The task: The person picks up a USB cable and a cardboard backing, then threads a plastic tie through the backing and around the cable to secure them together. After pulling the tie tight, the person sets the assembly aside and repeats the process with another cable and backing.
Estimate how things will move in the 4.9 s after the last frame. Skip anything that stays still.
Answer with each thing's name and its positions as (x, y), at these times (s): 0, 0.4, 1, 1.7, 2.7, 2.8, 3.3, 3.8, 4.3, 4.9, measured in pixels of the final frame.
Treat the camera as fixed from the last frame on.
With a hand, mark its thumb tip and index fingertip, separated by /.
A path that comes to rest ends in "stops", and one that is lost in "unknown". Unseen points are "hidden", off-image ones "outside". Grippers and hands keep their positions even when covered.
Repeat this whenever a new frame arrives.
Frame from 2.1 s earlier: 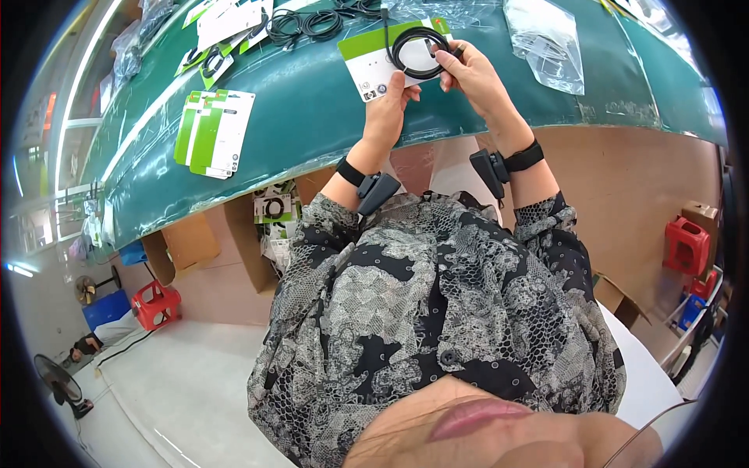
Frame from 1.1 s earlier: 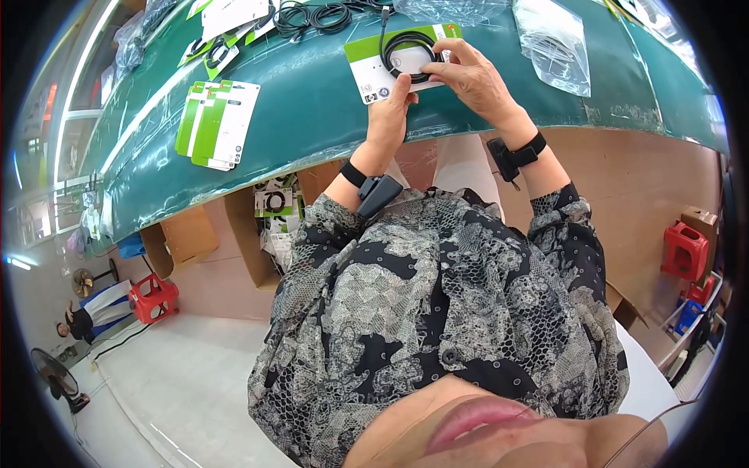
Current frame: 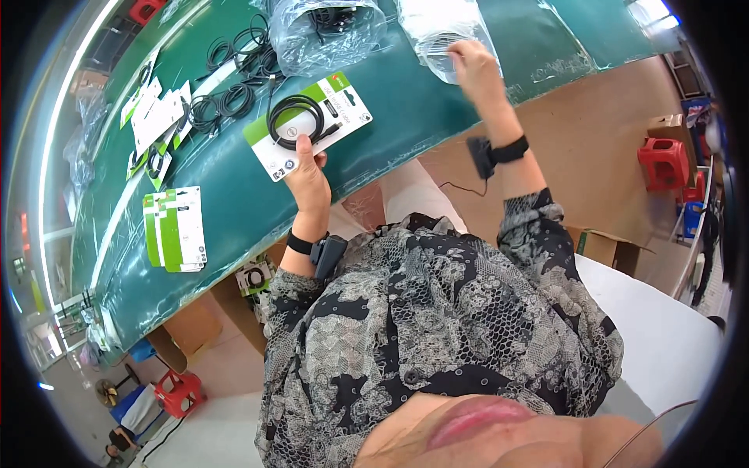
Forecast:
green and white cardboard backing: (308, 125) (315, 124) (293, 114) (253, 120) (237, 125) (237, 130) (259, 117) (282, 111) (296, 112) (348, 144)
coiled black USB cable: (296, 122) (304, 120) (270, 118) (238, 128) (225, 130) (224, 132) (237, 126) (268, 108) (292, 106) (379, 139)
thin white plastic tie: hidden (446, 49) (388, 115) (305, 148) (276, 156) (275, 158) (272, 160) hidden hidden hidden
left hand: (302, 134)/(293, 127) (308, 133)/(300, 125) (276, 135)/(281, 128) (240, 150)/(255, 148) (234, 158)/(246, 153) (234, 159)/(246, 154) (246, 153)/(257, 145) (277, 130)/(275, 115) (299, 130)/(286, 112) (341, 159)/(323, 141)
right hand: (443, 54)/(443, 47) (447, 49)/(447, 48) (402, 125)/(395, 121) (334, 142)/(328, 139) (315, 148)/(306, 141) (314, 146)/(305, 138) (312, 148)/(305, 141) (368, 119)/(358, 103) (333, 134)/(314, 124) (352, 160)/(341, 147)

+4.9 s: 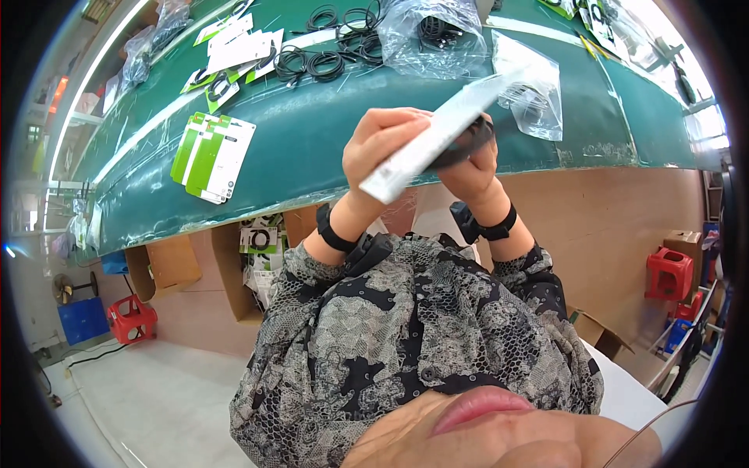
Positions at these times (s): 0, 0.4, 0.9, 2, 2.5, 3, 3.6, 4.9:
green and white cardboard backing: (435, 136) (467, 161) (474, 159) (419, 80) (410, 82) (411, 86) hidden (403, 92)
coiled black USB cable: (462, 143) (521, 208) (531, 210) (431, 84) (419, 85) (409, 87) hidden (406, 93)
thin white plastic tie: hidden hidden hidden (450, 97) (424, 102) (435, 93) hidden (421, 127)
left hand: (428, 145)/(423, 122) (434, 155)/(439, 131) (439, 156)/(456, 141) (422, 105)/(403, 77) (408, 103)/(395, 83) (406, 105)/(398, 87) unknown
right hand: (427, 153)/(425, 138) (444, 184)/(439, 148) (446, 153)/(418, 124) (458, 110)/(466, 107) (433, 103)/(437, 98) (444, 100)/(447, 92) (437, 116)/(439, 109) (433, 134)/(433, 131)

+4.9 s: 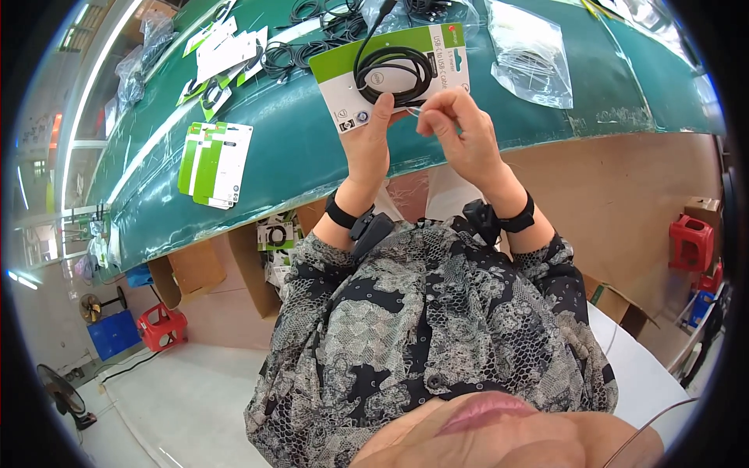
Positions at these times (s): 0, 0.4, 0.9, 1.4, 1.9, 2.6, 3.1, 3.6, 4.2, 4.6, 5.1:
green and white cardboard backing: (391, 75) (399, 81) (400, 79) (398, 77) (400, 81) (404, 84) (413, 87) (425, 92) (425, 89) (424, 90) (425, 123)
coiled black USB cable: (394, 76) (404, 85) (406, 83) (409, 82) (414, 86) (414, 86) (402, 86) (416, 89) (418, 87) (413, 88) (424, 131)
thin white plastic tie: (413, 111) (413, 119) (412, 104) (417, 98) (416, 100) (417, 103) (414, 121) (427, 124) (428, 118) (423, 118) (449, 139)
left hand: (386, 97)/(370, 77) (395, 106)/(379, 83) (399, 102)/(386, 79) (399, 100)/(391, 83) (402, 104)/(395, 92) (406, 106)/(401, 94) (390, 110)/(395, 94) (405, 114)/(410, 99) (410, 113)/(409, 93) (407, 115)/(406, 96) (362, 119)/(390, 111)
right hand: (428, 117)/(427, 114) (422, 132)/(425, 125) (427, 109)/(429, 103) (431, 103)/(432, 99) (432, 104)/(431, 100) (428, 106)/(429, 99) (466, 95)/(463, 77) (436, 114)/(433, 93) (436, 114)/(430, 100) (426, 114)/(425, 96) (464, 96)/(449, 103)

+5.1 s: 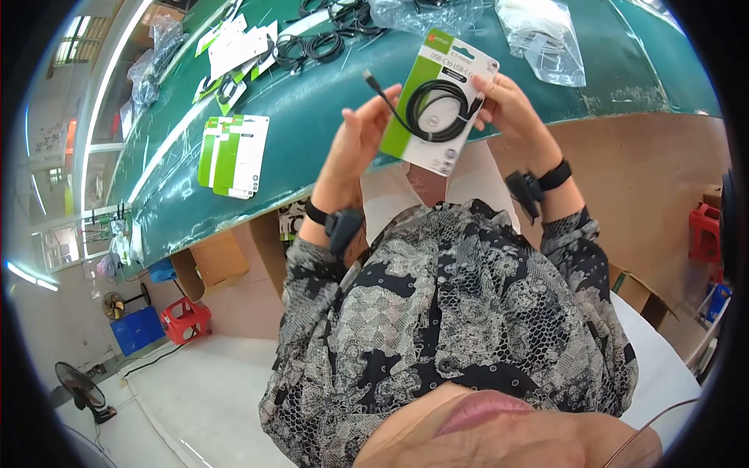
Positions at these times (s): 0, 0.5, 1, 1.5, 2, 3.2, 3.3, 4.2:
green and white cardboard backing: (439, 103) (428, 108) (424, 100) (434, 110) (433, 111) (425, 104) (424, 103) (432, 104)
thin white plastic tie: (463, 118) (446, 93) (450, 93) (448, 92) (446, 94) (435, 83) (434, 82) (444, 82)
left hand: (375, 101)/(403, 93) (401, 88)/(428, 104) (408, 102)/(434, 114) (429, 126)/(435, 121) (432, 122)/(432, 113) (423, 119)/(426, 112) (422, 119)/(425, 112) (430, 118)/(430, 108)
right hand: (476, 75)/(461, 83) (452, 82)/(461, 65) (439, 128)/(440, 114) (454, 133)/(445, 117) (457, 126)/(444, 110) (447, 121)/(441, 108) (453, 116)/(446, 101) (456, 126)/(450, 117)

